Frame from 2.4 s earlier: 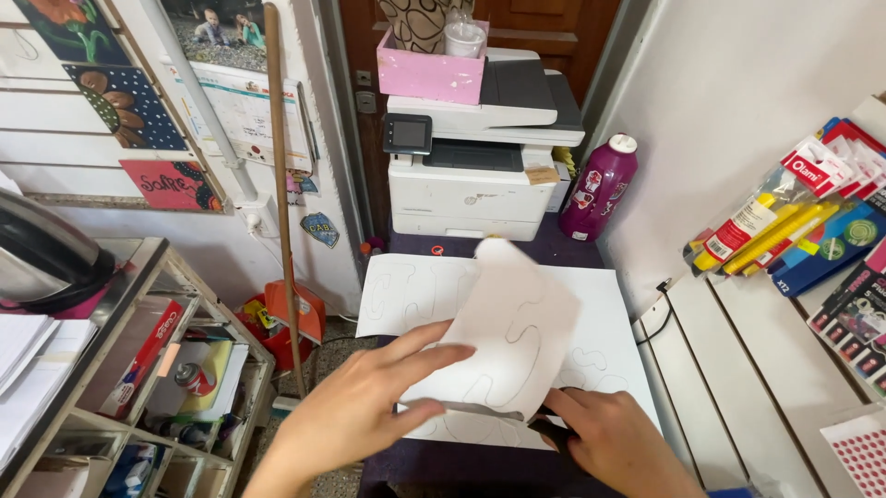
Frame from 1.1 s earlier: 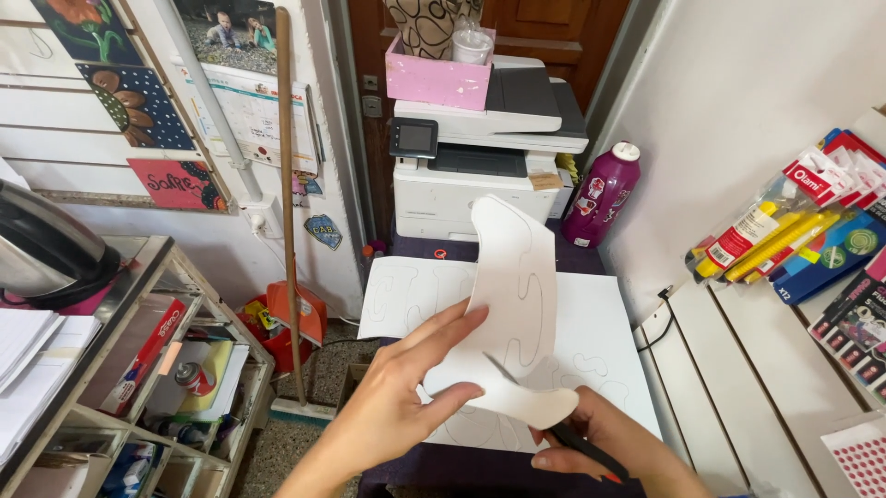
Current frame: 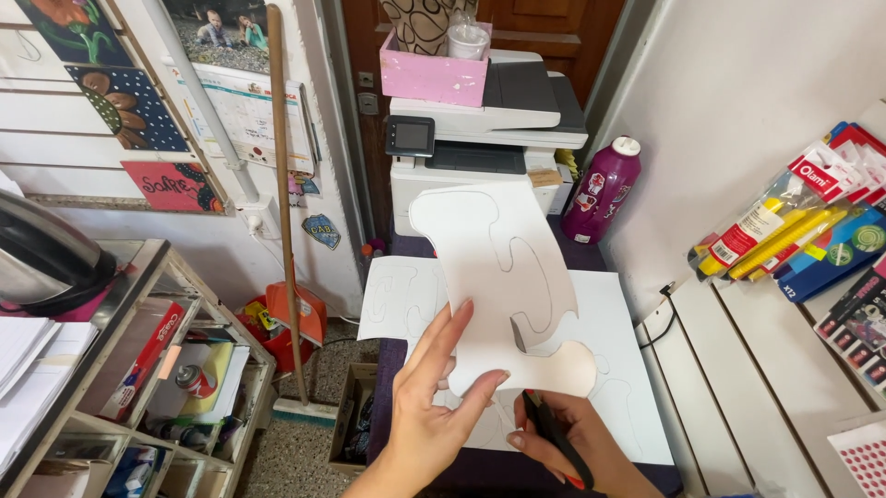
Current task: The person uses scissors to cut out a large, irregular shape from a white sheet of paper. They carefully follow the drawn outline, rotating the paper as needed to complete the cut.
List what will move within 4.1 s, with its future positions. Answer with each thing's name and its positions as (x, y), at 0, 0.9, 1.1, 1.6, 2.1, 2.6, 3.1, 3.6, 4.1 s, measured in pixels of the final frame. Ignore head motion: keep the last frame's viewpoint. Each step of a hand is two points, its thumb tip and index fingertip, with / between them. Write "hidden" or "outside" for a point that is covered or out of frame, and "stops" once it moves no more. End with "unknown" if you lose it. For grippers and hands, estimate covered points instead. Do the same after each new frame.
white paper piece with drawn outline: (505, 290) (499, 285) (499, 283) (486, 306) (504, 323) (511, 319) (531, 321) (500, 326) (509, 322)
scissors with black and red handles: (540, 408) (537, 406) (539, 408) (547, 416) (555, 416) (553, 413) (561, 408) (549, 394) (548, 387)
left hand: (500, 377)/(471, 310) (506, 380)/(473, 317) (510, 380)/(472, 320) (486, 371)/(466, 295) (507, 392)/(487, 311) (512, 386)/(479, 311) (399, 361)/(343, 296) (461, 362)/(454, 345) (477, 369)/(468, 357)
right hand: (507, 435)/(523, 435) (500, 429)/(521, 432) (501, 431)/(520, 434) (518, 443)/(527, 432) (516, 433)/(525, 424) (515, 421)/(530, 432) (523, 429)/(525, 425) (515, 418)/(518, 418) (512, 405)/(518, 412)

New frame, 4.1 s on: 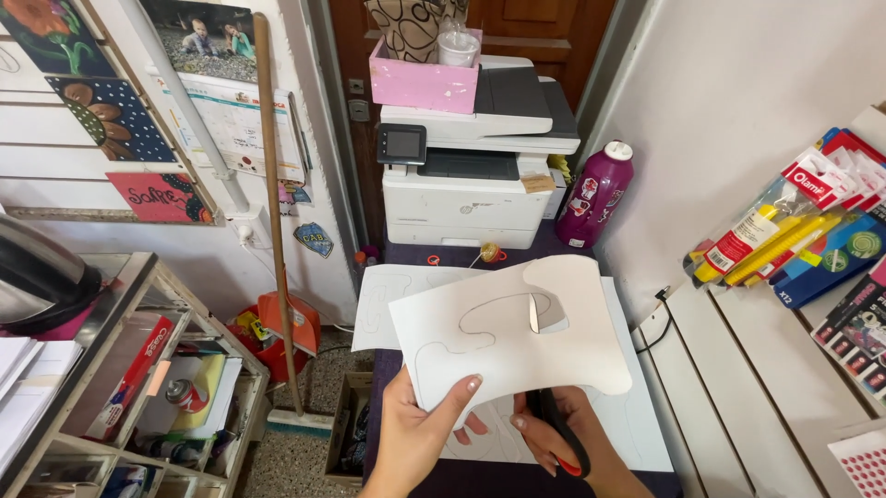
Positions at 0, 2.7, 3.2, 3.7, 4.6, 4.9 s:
white paper piece with drawn outline: (507, 332) (543, 377) (539, 374) (517, 387) (462, 403) (442, 408)
scissors with black and red handles: (547, 396) hidden hidden hidden (549, 430) (553, 449)
left hand: (475, 380)/(466, 368) (501, 371)/(513, 350) (498, 363)/(509, 363) (480, 352)/(473, 379) (458, 356)/(420, 378) (446, 365)/(418, 381)

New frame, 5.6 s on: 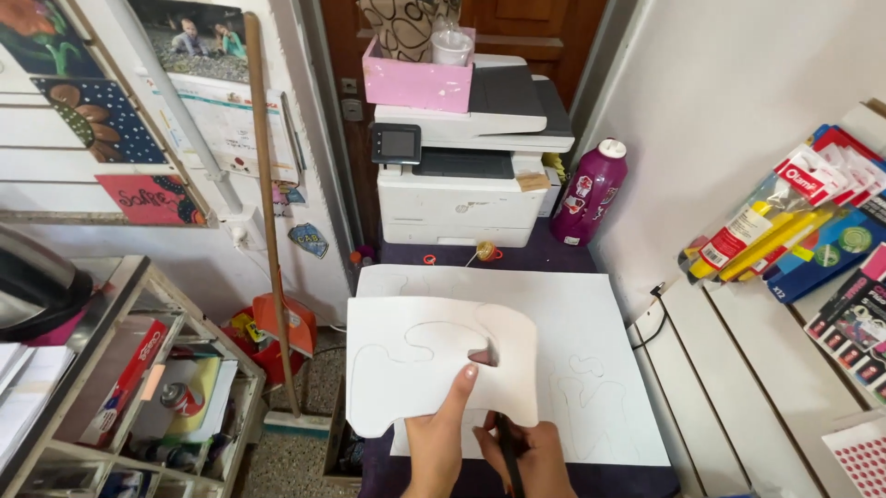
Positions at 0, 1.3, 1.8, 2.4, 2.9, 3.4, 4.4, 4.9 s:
white paper piece with drawn outline: (440, 360) (479, 364) (462, 338) (449, 331) (476, 330) (509, 336) (522, 344) (522, 344)
scissors with black and red handles: (504, 429) (558, 427) (537, 413) (521, 424) (546, 421) (566, 405) stops
left hand: (470, 368)/(459, 344) (505, 374)/(479, 353) (486, 357)/(504, 374) (478, 351)/(487, 381) (501, 349)/(508, 387) (534, 353)/(535, 390) (546, 357)/(542, 400) (545, 361)/(541, 401)
right hand: (477, 432)/(485, 435) (530, 439)/(523, 424) (516, 441)/(528, 440) (496, 445)/(508, 449) (522, 439)/(531, 445) (538, 433)/(552, 442) (560, 429)/(561, 439) (562, 427)/(552, 430)

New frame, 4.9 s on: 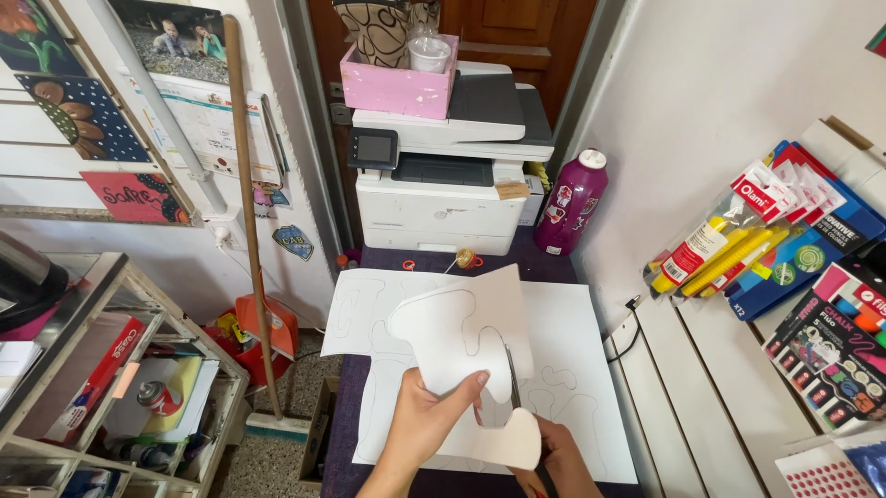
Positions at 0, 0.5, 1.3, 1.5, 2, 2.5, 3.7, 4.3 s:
white paper piece with drawn outline: (464, 357) (470, 365) (468, 377) (466, 384) (469, 392) (444, 389) (452, 333) (465, 349)
scissors with black and red handles: (521, 412) (522, 412) (525, 415) (525, 417) (523, 422) (518, 429) (498, 421) (511, 417)
left hand: (485, 375)/(478, 416) (486, 380)/(478, 412) (482, 390)/(471, 422) (474, 397)/(459, 425) (475, 406)/(462, 431) (439, 414)/(419, 434) (460, 365)/(440, 356) (484, 382)/(442, 362)
right hand: (513, 442)/(503, 445) (502, 446)/(498, 429) (507, 437)/(515, 446) (507, 449)/(521, 452) (507, 452)/(515, 456) (503, 463)/(519, 464) (477, 457)/(491, 458) (488, 452)/(495, 448)

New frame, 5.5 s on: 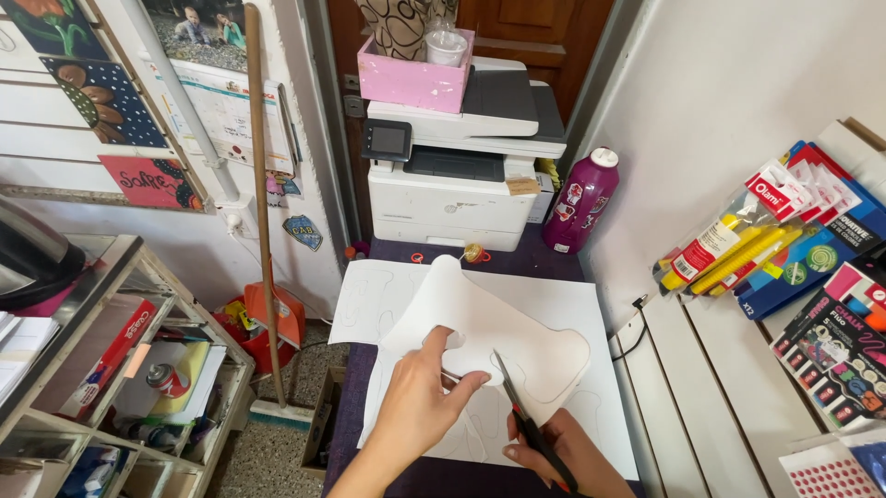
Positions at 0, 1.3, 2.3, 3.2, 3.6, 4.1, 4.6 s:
white paper piece with drawn outline: (478, 336) (499, 344) (485, 331) (462, 356) (460, 382) (458, 367) (483, 356)
scissors with black and red handles: (522, 415) (520, 420) (514, 407) (510, 409) (501, 428) (504, 415) (510, 411)
left hand: (486, 377)/(461, 345) (490, 387)/(471, 347) (501, 374)/(475, 339) (461, 367)/(457, 288) (454, 393)/(464, 286) (464, 379)/(452, 278) (472, 369)/(442, 292)
right hand: (501, 445)/(511, 443) (503, 459)/(509, 449) (496, 441)/(502, 438) (495, 448)/(504, 453) (504, 475)/(499, 453) (488, 456)/(501, 459) (490, 444)/(498, 448)

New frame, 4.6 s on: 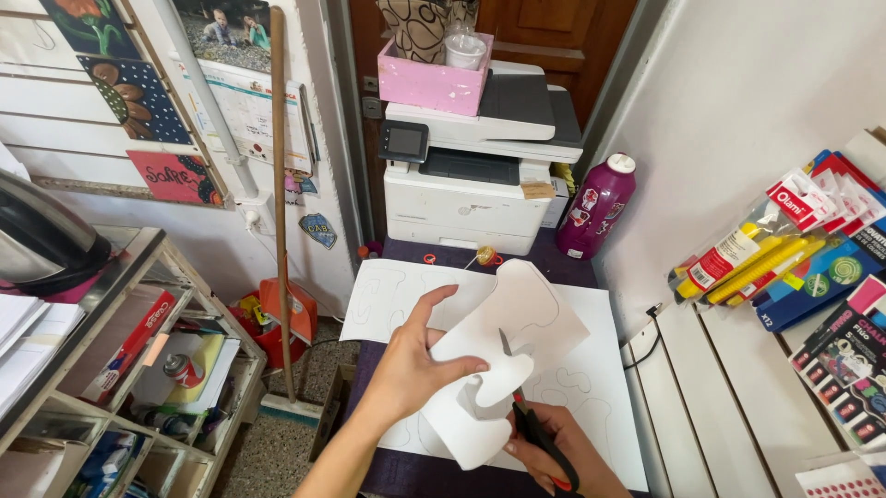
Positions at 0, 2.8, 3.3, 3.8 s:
white paper piece with drawn outline: (496, 353) (532, 389) (542, 394) (543, 384)
left hand: (484, 365)/(457, 289) (496, 362)/(474, 316) (506, 372)/(479, 324) (505, 373)/(480, 342)

